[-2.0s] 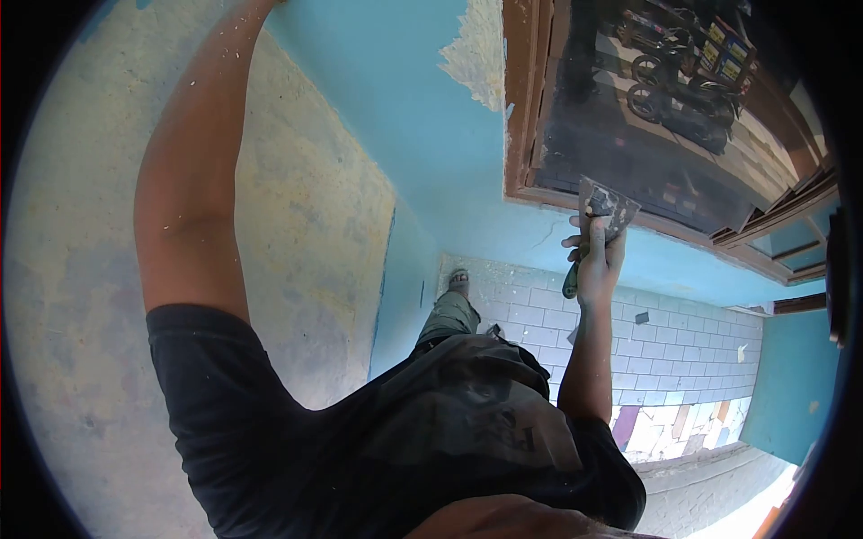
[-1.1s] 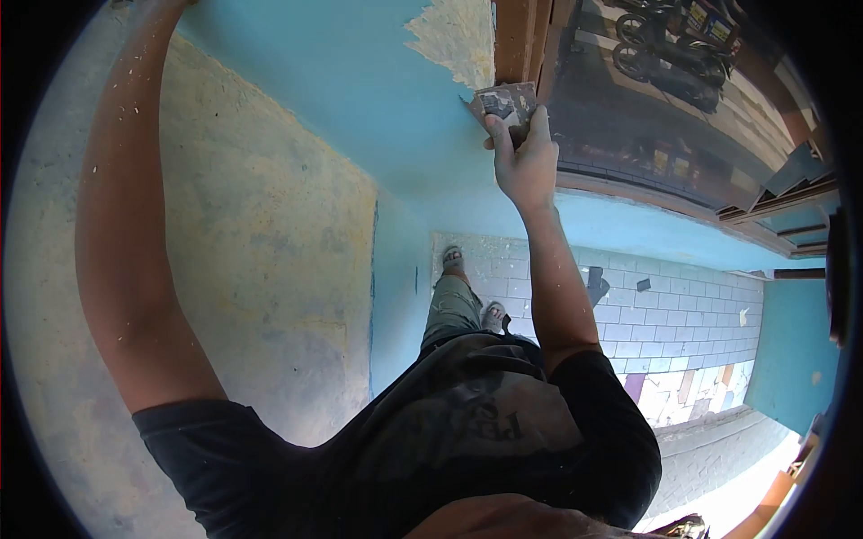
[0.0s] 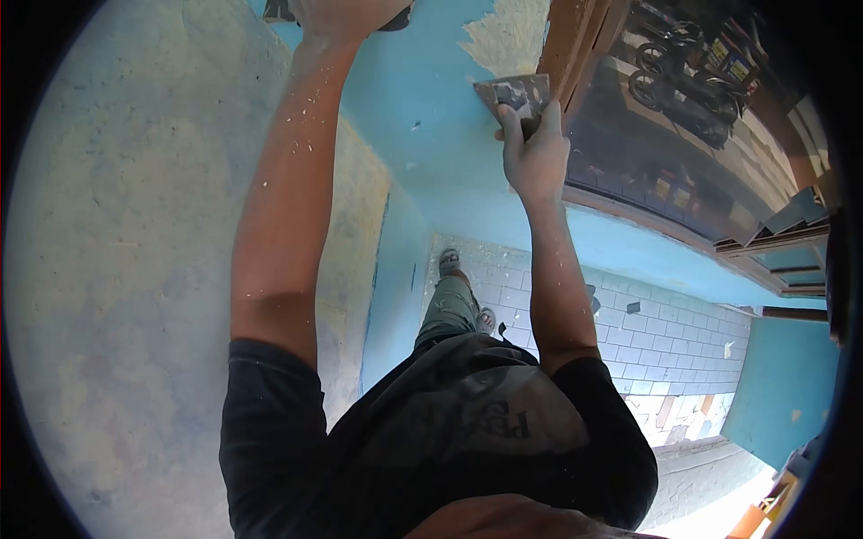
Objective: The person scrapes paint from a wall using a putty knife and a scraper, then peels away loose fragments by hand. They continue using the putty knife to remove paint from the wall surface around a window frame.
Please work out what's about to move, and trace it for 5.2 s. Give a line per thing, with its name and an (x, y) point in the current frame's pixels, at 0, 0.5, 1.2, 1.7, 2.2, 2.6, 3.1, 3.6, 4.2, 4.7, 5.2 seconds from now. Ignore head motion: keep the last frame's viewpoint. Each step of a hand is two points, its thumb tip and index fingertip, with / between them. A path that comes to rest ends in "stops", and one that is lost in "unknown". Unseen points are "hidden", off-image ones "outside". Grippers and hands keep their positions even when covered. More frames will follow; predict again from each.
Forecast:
putty knife with green handle: (518, 108) (523, 108) (639, 303) (589, 234) (533, 120) (527, 108) (523, 95) (534, 108) (521, 108) (503, 69) (518, 93)
dark sandpaper sheet: (340, 12) (340, 12) (579, 269) (540, 284) (540, 284) (540, 284) (540, 284) (540, 284) hidden hidden hidden
left hand: outside outside (566, 257)/(566, 213) outside outside outside outside stops
right hand: (504, 109)/(526, 121) (505, 107)/(528, 115) (640, 286)/(639, 290) (584, 218)/(589, 221) (516, 113)/(529, 126) (508, 98)/(526, 112) (507, 94)/(525, 108) (517, 102)/(532, 115) (503, 94)/(519, 108) (493, 73)/(511, 87) (500, 89)/(520, 98)

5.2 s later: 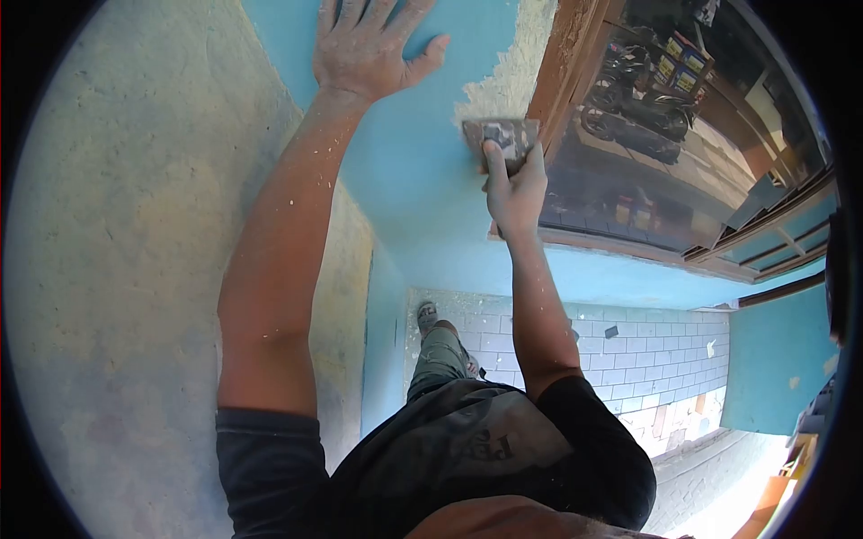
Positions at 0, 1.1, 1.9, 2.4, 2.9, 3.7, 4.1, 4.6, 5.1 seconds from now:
putty knife with green handle: (503, 147) (504, 203) (489, 173) (516, 198) (499, 173) (515, 203) (509, 195) (487, 168) (502, 185)
right hand: (488, 145)/(503, 151) (489, 194)/(503, 203) (483, 181)/(499, 187) (503, 192)/(514, 199) (489, 176)/(503, 181) (502, 192)/(512, 197) (495, 188)/(507, 190) (474, 173)/(489, 174) (486, 173)/(497, 175)

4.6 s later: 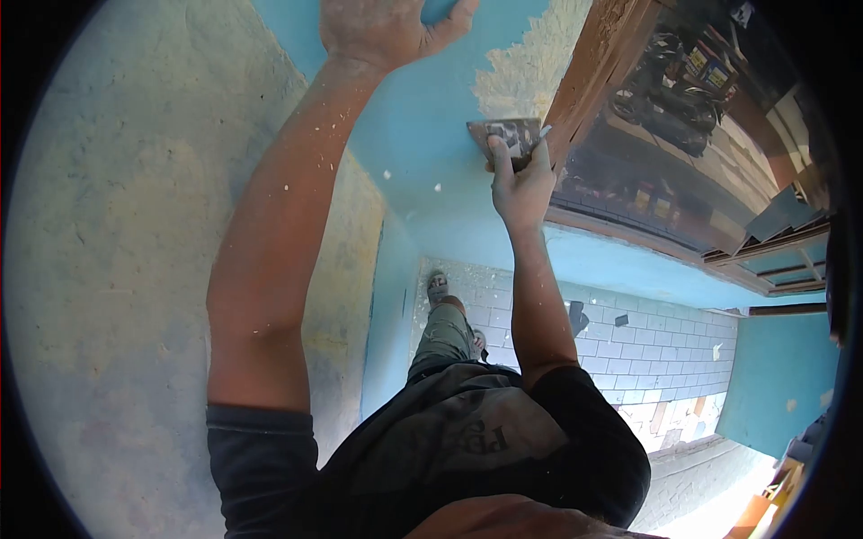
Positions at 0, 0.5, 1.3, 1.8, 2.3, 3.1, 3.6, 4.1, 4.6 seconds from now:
putty knife with green handle: (510, 144) (525, 165) (565, 186) (506, 156) (501, 179) (505, 154) (504, 165) (509, 167) (481, 217)
left hand: outside outside (481, 9)/outside (527, 200)/(487, 154) (509, 205)/(480, 168) (508, 187)/(476, 145) (509, 195)/(481, 150) (516, 199)/(483, 155) (500, 238)/(453, 202)
right hand: (495, 149)/(511, 150) (508, 149)/(520, 152) (567, 177)/(565, 167) (525, 158)/(537, 118) unknown

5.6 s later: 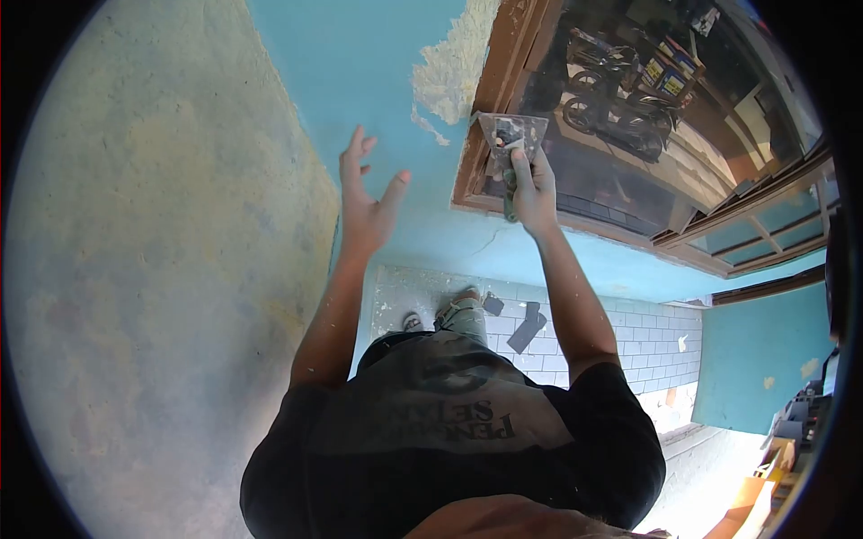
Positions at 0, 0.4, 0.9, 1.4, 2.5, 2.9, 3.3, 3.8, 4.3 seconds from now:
putty knife with green handle: (512, 151) (503, 114) (500, 112) (492, 127) (496, 146) (501, 122) stops
left hand: (409, 175)/(360, 129) (407, 15)/outside (493, 22)/outside (495, 29)/outside (490, 38)/outside (489, 37)/outside unknown
right hand: (516, 151)/(505, 151) (494, 123)/(519, 116) (492, 125)/(520, 122) (487, 135)/(513, 134) (492, 146)/(514, 147) (490, 136)/(517, 140) (491, 134)/(516, 134) (482, 137)/(506, 144) (492, 142)/(512, 143)

